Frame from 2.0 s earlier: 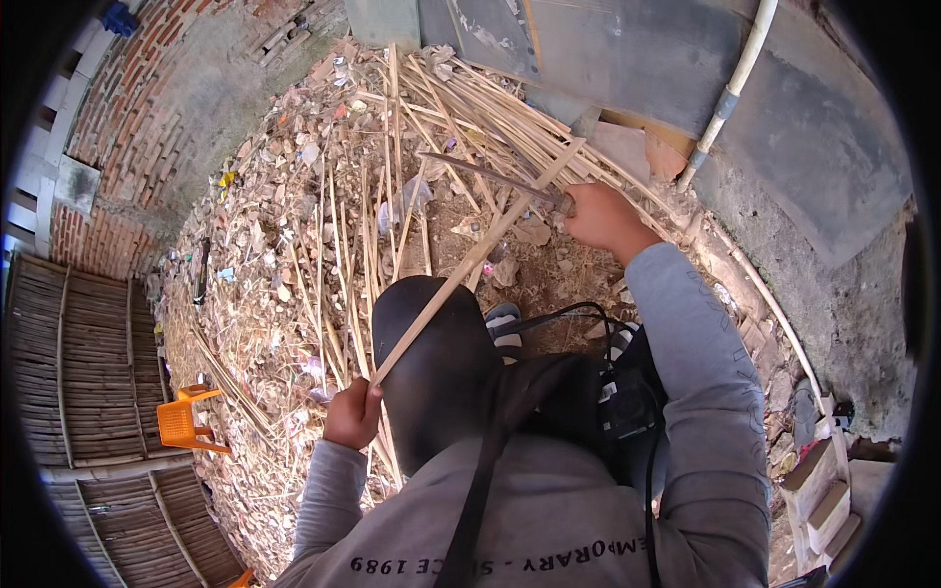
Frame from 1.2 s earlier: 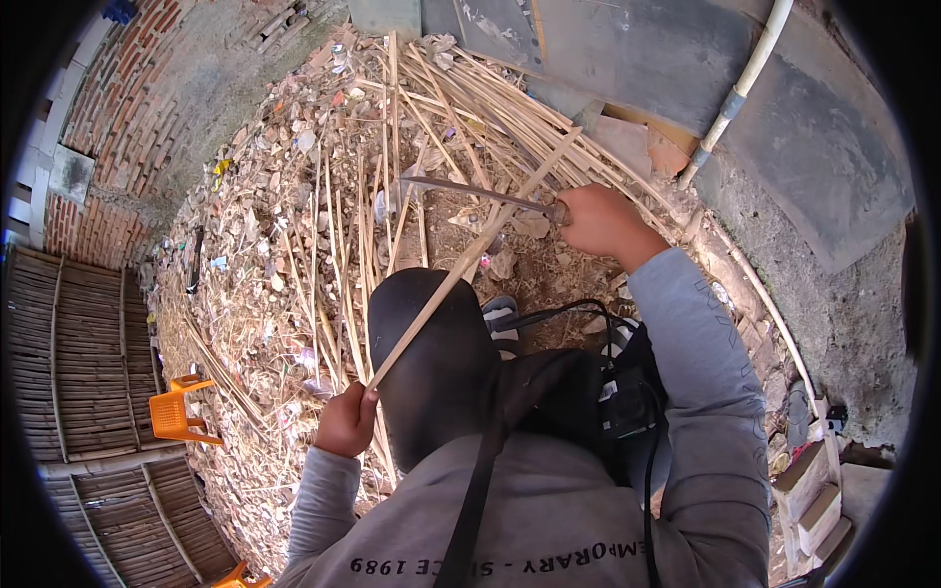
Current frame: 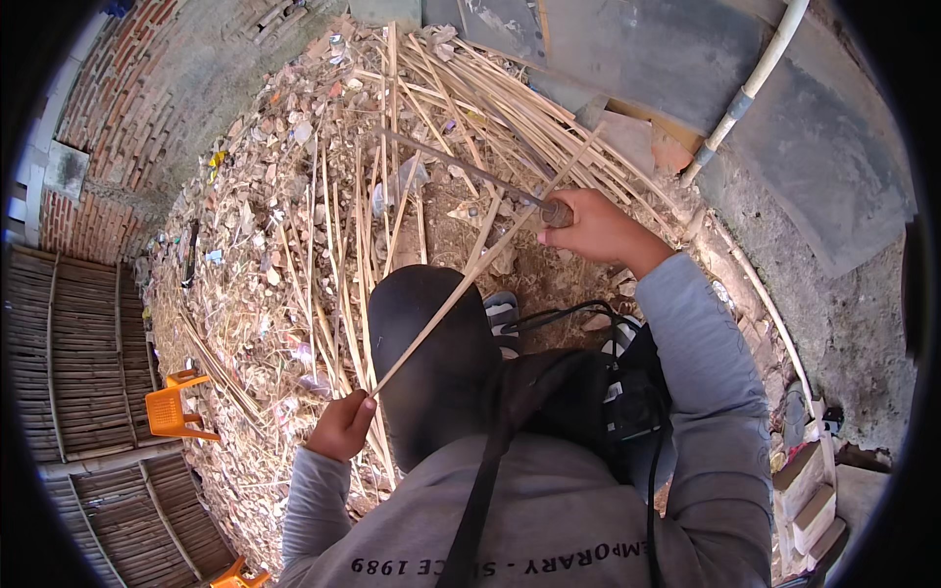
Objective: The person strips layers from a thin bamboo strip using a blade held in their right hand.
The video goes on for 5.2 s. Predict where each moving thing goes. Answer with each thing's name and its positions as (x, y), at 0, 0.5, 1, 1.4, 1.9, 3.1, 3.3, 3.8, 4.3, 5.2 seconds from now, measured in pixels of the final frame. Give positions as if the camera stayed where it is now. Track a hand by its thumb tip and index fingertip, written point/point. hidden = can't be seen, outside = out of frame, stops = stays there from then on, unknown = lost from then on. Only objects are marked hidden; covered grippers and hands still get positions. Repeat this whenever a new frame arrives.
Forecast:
thin bamboo strip: (482, 262) (473, 271) (473, 265) (466, 268) (464, 255) (460, 251) (467, 258) (458, 246) (455, 248) (464, 255)
long metal knife: (476, 172) (507, 118) (446, 215) (438, 243) (453, 210) (450, 227) (480, 207) (458, 204) (444, 239) (457, 242)
left hand: (374, 399)/(366, 416) (375, 402)/(363, 396) (385, 391)/(376, 409) (388, 387)/(381, 404) (390, 380)/(382, 398) (388, 378)/(379, 395) (392, 371)/(384, 389) stops
right hand: (543, 235)/(544, 215) (538, 221)/(528, 206) (543, 236)/(538, 214) (535, 263)/(534, 246) (540, 249)/(539, 238) (545, 246)/(545, 234) (562, 234)/(562, 224) (545, 235)/(545, 225) (545, 244)/(534, 219) (553, 243)/(548, 232)

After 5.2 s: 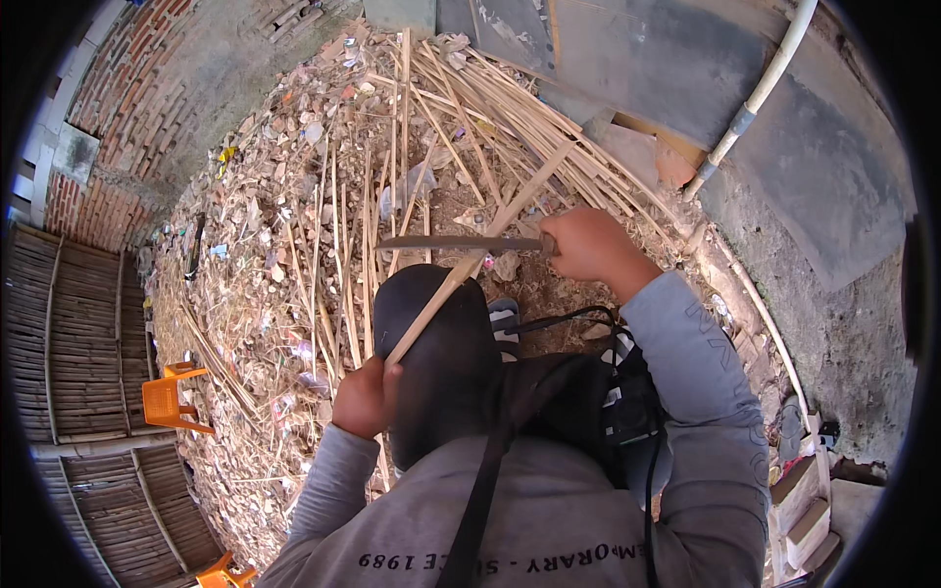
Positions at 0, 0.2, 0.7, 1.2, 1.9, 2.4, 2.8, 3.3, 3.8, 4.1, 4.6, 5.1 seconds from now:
long metal knife: (469, 243) (494, 202) (460, 235) (485, 209) (475, 221) (504, 186) (492, 207) (519, 171) (501, 191) (521, 173) (513, 172) (481, 230)
left hand: (396, 367)/(380, 380) (398, 361)/(380, 374) (396, 365)/(378, 379) (392, 371)/(378, 386) (387, 365)/(375, 384) (384, 365)/(367, 366) (373, 372)/(360, 388) (381, 366)/(367, 382) (373, 367)/(361, 382) (375, 361)/(363, 372) (374, 370)/(361, 382) (372, 370)/(364, 389)
right hand: (562, 249)/(558, 238) (574, 241)/(570, 231) (559, 244)/(556, 235) (571, 245)/(564, 227) (571, 236)/(564, 219) (580, 229)/(581, 206) (576, 237)/(574, 215) (595, 229)/(593, 214) (593, 223)/(587, 203) (601, 217)/(599, 203) (602, 218)/(595, 197) (578, 236)/(573, 229)

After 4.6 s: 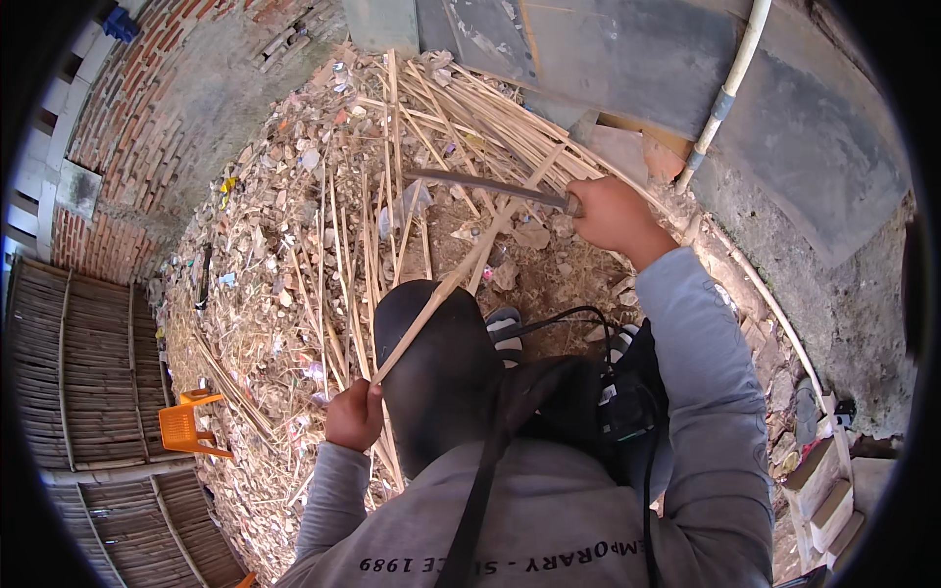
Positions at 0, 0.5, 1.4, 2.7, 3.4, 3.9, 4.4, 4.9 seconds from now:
long metal knife: (493, 185) (467, 245) (491, 190) (448, 256) (463, 221) (449, 246) (503, 190) (488, 188)
right hand: (583, 220)/(575, 200) (562, 240)/(556, 233) (570, 234)/(565, 224) (545, 259)/(538, 246) (555, 245)/(552, 233) (546, 250)/(539, 235) (560, 234)/(561, 224) (554, 231)/(553, 213)

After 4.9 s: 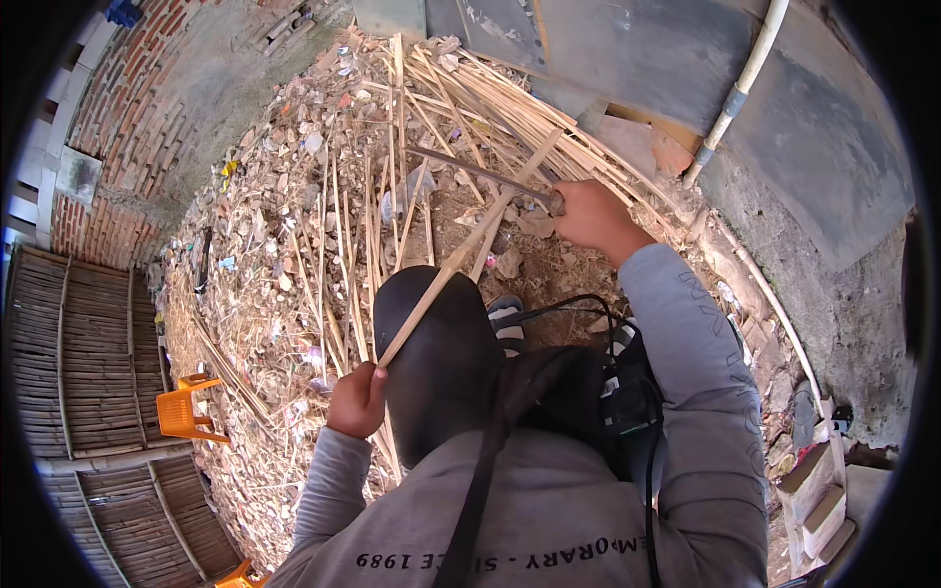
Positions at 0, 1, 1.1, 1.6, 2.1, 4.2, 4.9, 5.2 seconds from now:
long metal knife: (488, 175) (454, 221) (444, 239) (453, 224) (452, 223) (469, 193) (489, 181) (465, 184)
right hand: (555, 220)/(554, 201) (541, 249)/(536, 237) (536, 247)/(534, 235) (542, 256)/(539, 248) (543, 248)/(542, 238) (545, 233)/(540, 215) (551, 228)/(547, 204) (543, 227)/(539, 206)

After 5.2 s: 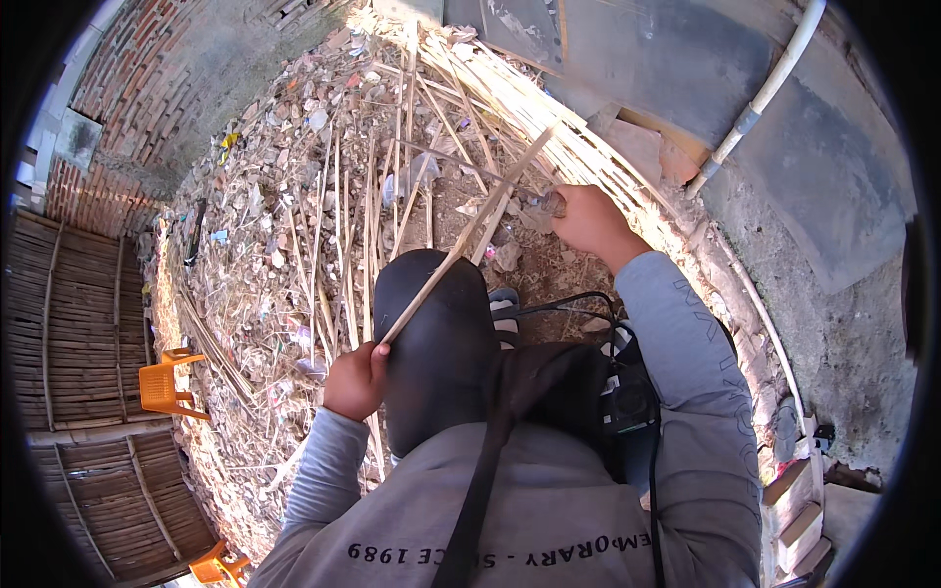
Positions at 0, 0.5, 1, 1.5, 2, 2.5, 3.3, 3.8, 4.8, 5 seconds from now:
thin bamboo strip: (465, 235) (473, 235) (474, 228) (471, 221) (468, 228) (476, 226) (455, 253) (462, 246) (455, 233) (460, 242)
long metal knife: (479, 171) (464, 199) (471, 188) (475, 174) (440, 239) (458, 216) (442, 246) (457, 218) (485, 186) (498, 185)
left hand: (384, 345)/(377, 360) (378, 343)/(373, 362) (386, 340)/(378, 358) (382, 338)/(381, 356) (394, 349)/(375, 362) (392, 333)/(378, 350) (377, 389)/(362, 392) (381, 382)/(378, 386) (384, 380)/(386, 393) (389, 375)/(388, 388)
right hand: (553, 221)/(551, 200) (548, 237)/(542, 209) (549, 233)/(547, 218) (552, 221)/(558, 209) (541, 250)/(536, 233) (546, 239)/(540, 220) (540, 247)/(532, 232) (549, 242)/(534, 215) (552, 228)/(552, 208) (561, 228)/(560, 209)

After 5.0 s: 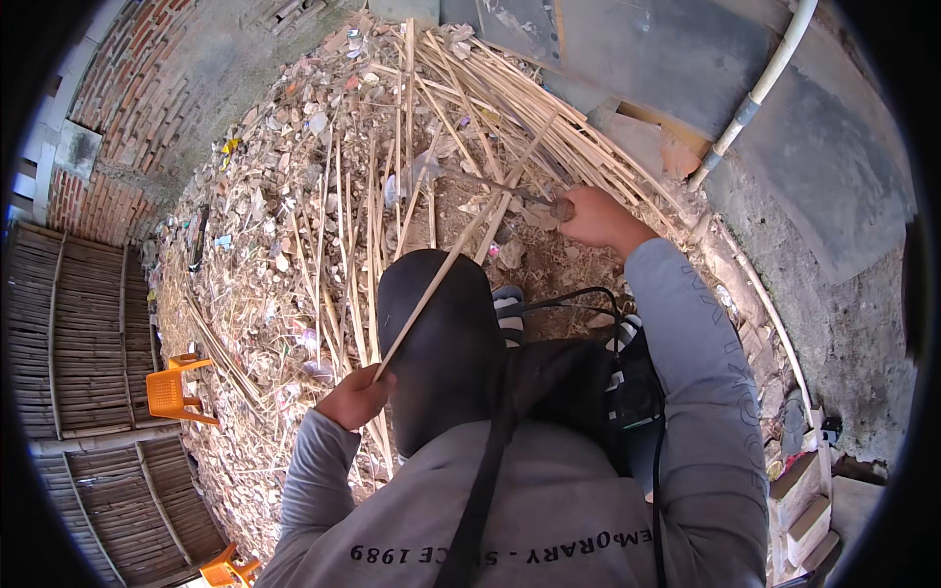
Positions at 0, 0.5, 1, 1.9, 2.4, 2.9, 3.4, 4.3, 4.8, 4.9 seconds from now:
thin bamboo strip: (462, 243) (467, 231) (463, 263) (481, 223) (480, 223) (469, 219) (476, 222) (474, 231) (476, 226) (478, 234)
long metal knife: (498, 185) (489, 176) (474, 215) (461, 202) (455, 223) (466, 187) (446, 241) (478, 191) (456, 214) (463, 214)
left hand: (394, 377)/(394, 390) (386, 372)/(383, 384) (368, 413)/(350, 415) (389, 375)/(384, 394) (389, 375)/(389, 388) (393, 381)/(399, 391) (386, 382)/(387, 400) (385, 373)/(380, 393) stops
right hand: (563, 227)/(561, 207) (571, 214)/(570, 194) (561, 231)/(550, 211) (548, 233)/(546, 216) (551, 227)/(545, 204) (548, 226)/(545, 202) (546, 240)/(534, 222) (557, 219)/(557, 210) (549, 225)/(548, 213) (552, 228)/(550, 215)

